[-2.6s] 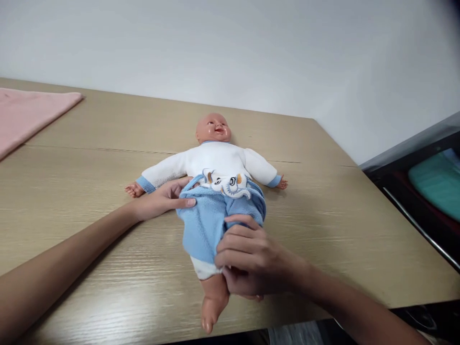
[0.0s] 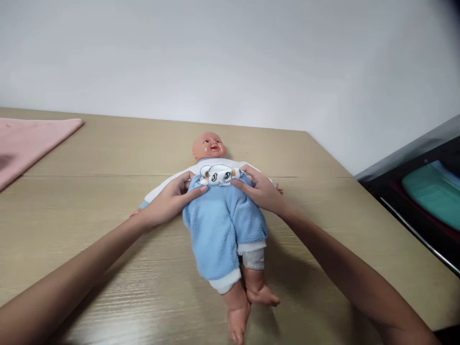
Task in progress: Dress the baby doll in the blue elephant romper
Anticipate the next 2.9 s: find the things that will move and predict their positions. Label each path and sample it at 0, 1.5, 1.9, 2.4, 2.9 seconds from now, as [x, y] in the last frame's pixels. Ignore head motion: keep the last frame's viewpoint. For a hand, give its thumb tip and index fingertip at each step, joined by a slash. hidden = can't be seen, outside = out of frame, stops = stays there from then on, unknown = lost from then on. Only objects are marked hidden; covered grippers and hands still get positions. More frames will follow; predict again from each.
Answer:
baby doll in white top: [216, 169] [221, 168] [220, 169] [224, 178] [222, 177]
blue elephant romper: [224, 217] [229, 215] [227, 220] [233, 230] [225, 229]
right hand: [231, 182]/[236, 182] [257, 198]/[246, 192] [260, 222]/[245, 196] [248, 206]/[245, 188] [257, 200]/[252, 197]

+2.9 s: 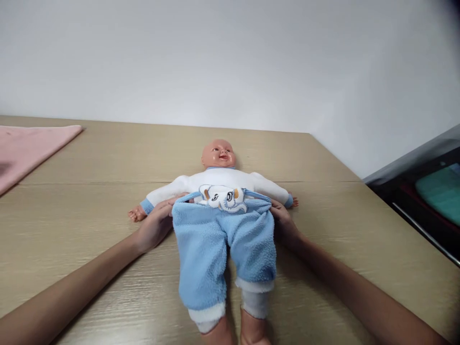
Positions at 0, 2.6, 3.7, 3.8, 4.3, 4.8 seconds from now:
baby doll in white top: [221, 183] [218, 186] [206, 194] [207, 194] [210, 194] [213, 199]
blue elephant romper: [225, 240] [225, 234] [202, 238] [202, 238] [195, 242] [197, 240]
left hand: [185, 208]/[193, 207] [179, 194]/[185, 201] [170, 193]/[171, 190] [170, 193]/[171, 190] [165, 214]/[161, 208] [162, 203]/[160, 199]

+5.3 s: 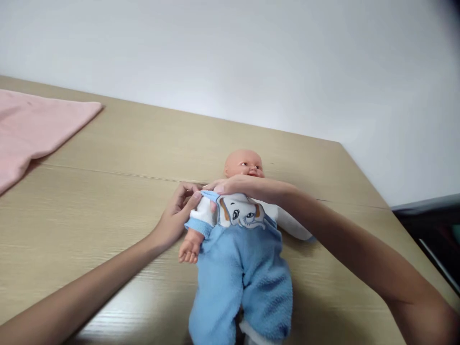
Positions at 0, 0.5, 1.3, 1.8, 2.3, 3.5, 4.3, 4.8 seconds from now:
baby doll in white top: [242, 211] [242, 212] [244, 215] [243, 216] [243, 216] [250, 222] [243, 225] [247, 226]
blue elephant romper: [242, 264] [242, 263] [247, 268] [244, 271] [248, 272] [254, 274] [247, 278] [255, 278]
left hand: [201, 192]/[199, 197] [216, 183]/[211, 188] [206, 219]/[202, 205] [196, 214]/[195, 206] [248, 224]/[249, 207] [302, 236]/[301, 239] [288, 211]/[279, 212] [278, 202]/[277, 197]
right hand: [212, 199]/[213, 213] [215, 186]/[219, 194] [200, 195]/[205, 193] [219, 184]/[217, 184] [298, 231]/[301, 211] [279, 230]/[278, 227] [289, 219]/[285, 213] unknown

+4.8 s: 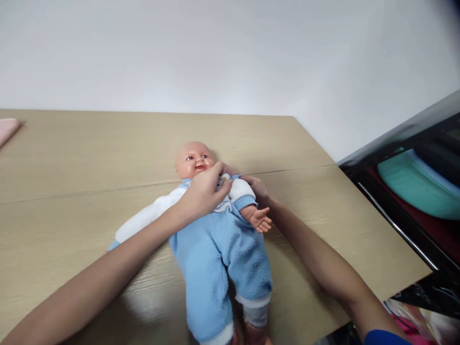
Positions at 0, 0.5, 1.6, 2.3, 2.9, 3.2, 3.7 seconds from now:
baby doll in white top: [208, 211] [207, 208] [207, 209] [208, 209] [204, 204] [203, 204] [205, 200]
blue elephant romper: [221, 255] [218, 251] [218, 251] [219, 249] [215, 245] stops
left hand: [232, 181]/[232, 176] [225, 182]/[230, 179] [218, 183]/[224, 182] [223, 182]/[228, 178] [218, 175]/[222, 170] [227, 178]/[229, 172] [240, 199]/[235, 197]

